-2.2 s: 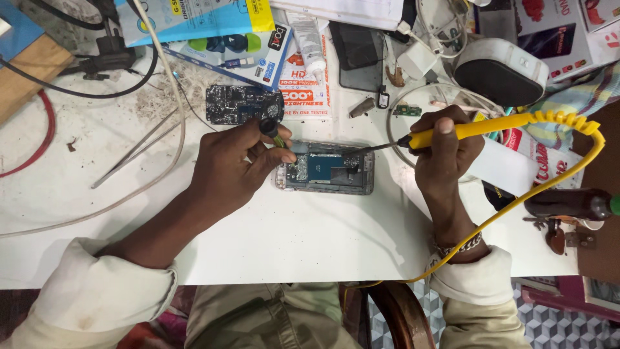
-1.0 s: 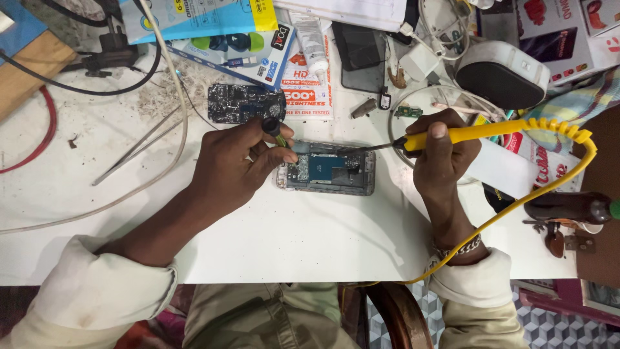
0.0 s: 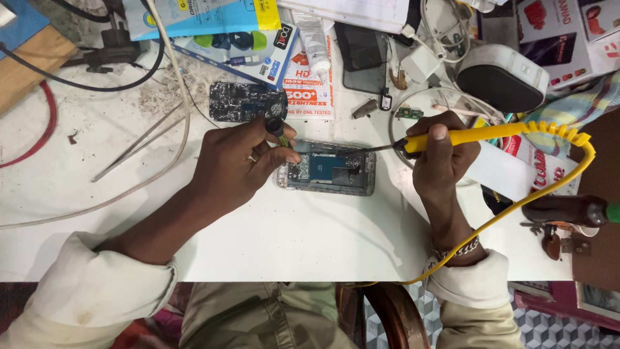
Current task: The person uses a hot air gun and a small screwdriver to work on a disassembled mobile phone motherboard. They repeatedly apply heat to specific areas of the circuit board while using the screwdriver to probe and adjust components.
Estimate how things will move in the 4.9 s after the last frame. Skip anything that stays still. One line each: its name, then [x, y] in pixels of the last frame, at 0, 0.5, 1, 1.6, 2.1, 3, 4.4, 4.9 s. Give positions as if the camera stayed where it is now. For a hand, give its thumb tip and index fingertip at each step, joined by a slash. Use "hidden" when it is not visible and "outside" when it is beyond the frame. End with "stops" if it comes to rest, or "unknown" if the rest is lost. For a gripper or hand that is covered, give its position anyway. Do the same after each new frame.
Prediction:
yellow soldering iron: [450, 137] [449, 136] [450, 136] [448, 139] [445, 140] [444, 142] [431, 138] [432, 138]
small green and black screwdriver: [284, 141] [284, 142] [287, 140] [286, 142] [286, 144] [284, 140] [266, 140] [267, 141]
left hand: [295, 154]/[283, 140] [295, 155]/[283, 142] [296, 153]/[289, 136] [295, 152]/[288, 139] [294, 151]/[291, 136] [290, 151]/[288, 137] [275, 150]/[271, 128] [274, 148]/[272, 130]
right hand: [441, 127]/[421, 136] [441, 126]/[421, 134] [438, 129]/[418, 136] [436, 130]/[414, 135] [433, 129]/[412, 137] [428, 131]/[406, 137] [413, 134]/[401, 137] [415, 133]/[402, 138]

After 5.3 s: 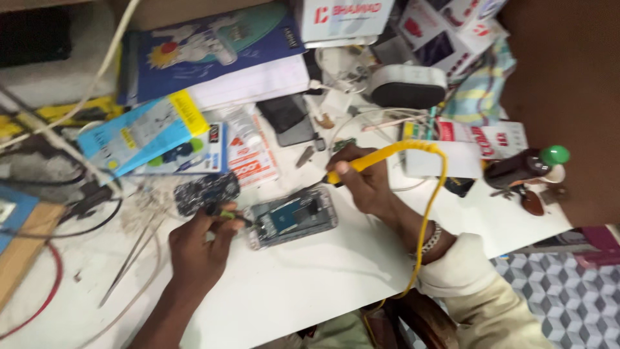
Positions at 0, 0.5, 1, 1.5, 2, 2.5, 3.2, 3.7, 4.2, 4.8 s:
yellow soldering iron: [360, 164] [362, 164] [361, 164] [364, 165] [363, 169] [363, 170] [361, 170] [363, 169] [375, 167] [375, 159]
small green and black screwdriver: [230, 215] [231, 213] [231, 212] [225, 213] [218, 210] [217, 210] [217, 212] [216, 210] [214, 212] [219, 213]
left hand: [238, 220]/[232, 206] [238, 218]/[232, 204] [238, 216]/[233, 209] [231, 215]/[229, 203] [229, 211]/[220, 207] [226, 212]/[220, 206] [229, 213]/[223, 208] [221, 213]/[221, 208] stops
right hand: [340, 164]/[332, 170] [343, 162]/[334, 172] [343, 161]/[333, 171] [345, 164]/[337, 174] [347, 165]/[337, 175] [346, 166]/[336, 177] [345, 165]/[337, 175] [343, 167]/[336, 175] [357, 159]/[349, 169] [355, 149]/[349, 163]

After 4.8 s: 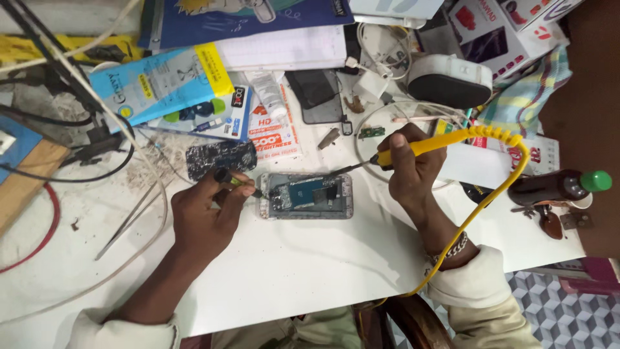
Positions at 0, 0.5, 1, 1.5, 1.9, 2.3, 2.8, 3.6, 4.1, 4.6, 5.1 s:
yellow soldering iron: [418, 148] [418, 149] [409, 158] [411, 160] [410, 159] [408, 158] [410, 149] [407, 147] [403, 148] stops
right hand: [399, 134]/[385, 149] [402, 137]/[392, 154] [390, 153]/[381, 168] [390, 153]/[381, 166] [390, 150]/[384, 165] [388, 150]/[383, 165] [398, 137]/[384, 148] [393, 137]/[379, 147] [388, 137]/[376, 149] [386, 138]/[375, 148] [383, 140]/[371, 151]

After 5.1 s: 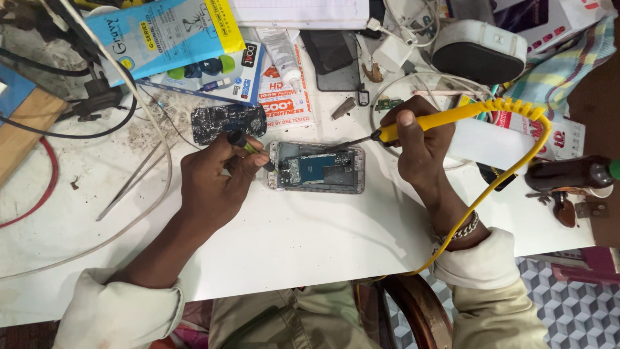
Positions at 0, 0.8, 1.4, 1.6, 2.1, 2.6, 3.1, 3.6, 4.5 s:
yellow soldering iron: [421, 123] [435, 127] stops
small green and black screwdriver: [252, 149] [247, 149] [253, 151] [253, 152] [262, 163] [260, 155] stops
left hand: [265, 154]/[257, 148] [255, 154]/[252, 143] [259, 156]/[258, 144] [263, 156]/[260, 146] [266, 165]/[268, 158] stops
right hand: [406, 112]/[390, 124] [425, 114]/[405, 127] [418, 111]/[401, 124] [417, 110]/[401, 125] [421, 110]/[403, 123] [415, 112]/[399, 127] [411, 112]/[395, 127] [411, 113]/[396, 129] [416, 113]/[400, 127]

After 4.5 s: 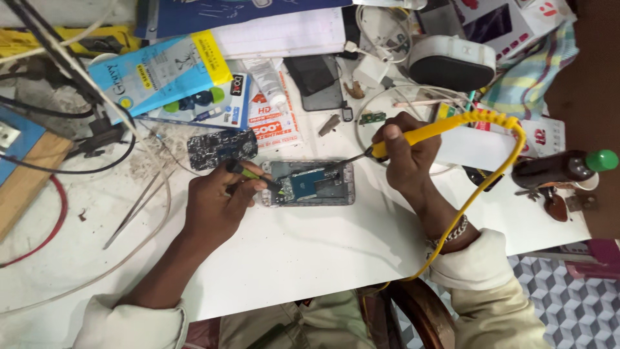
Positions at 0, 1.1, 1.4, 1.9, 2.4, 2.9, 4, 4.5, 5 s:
left hand: [262, 182]/[260, 175] [262, 183]/[259, 175] [257, 179]/[255, 169] [258, 180]/[256, 173] [257, 179]/[253, 168] [259, 180]/[254, 174] [260, 178]/[253, 173] [258, 179]/[251, 174] [255, 177]/[245, 169]

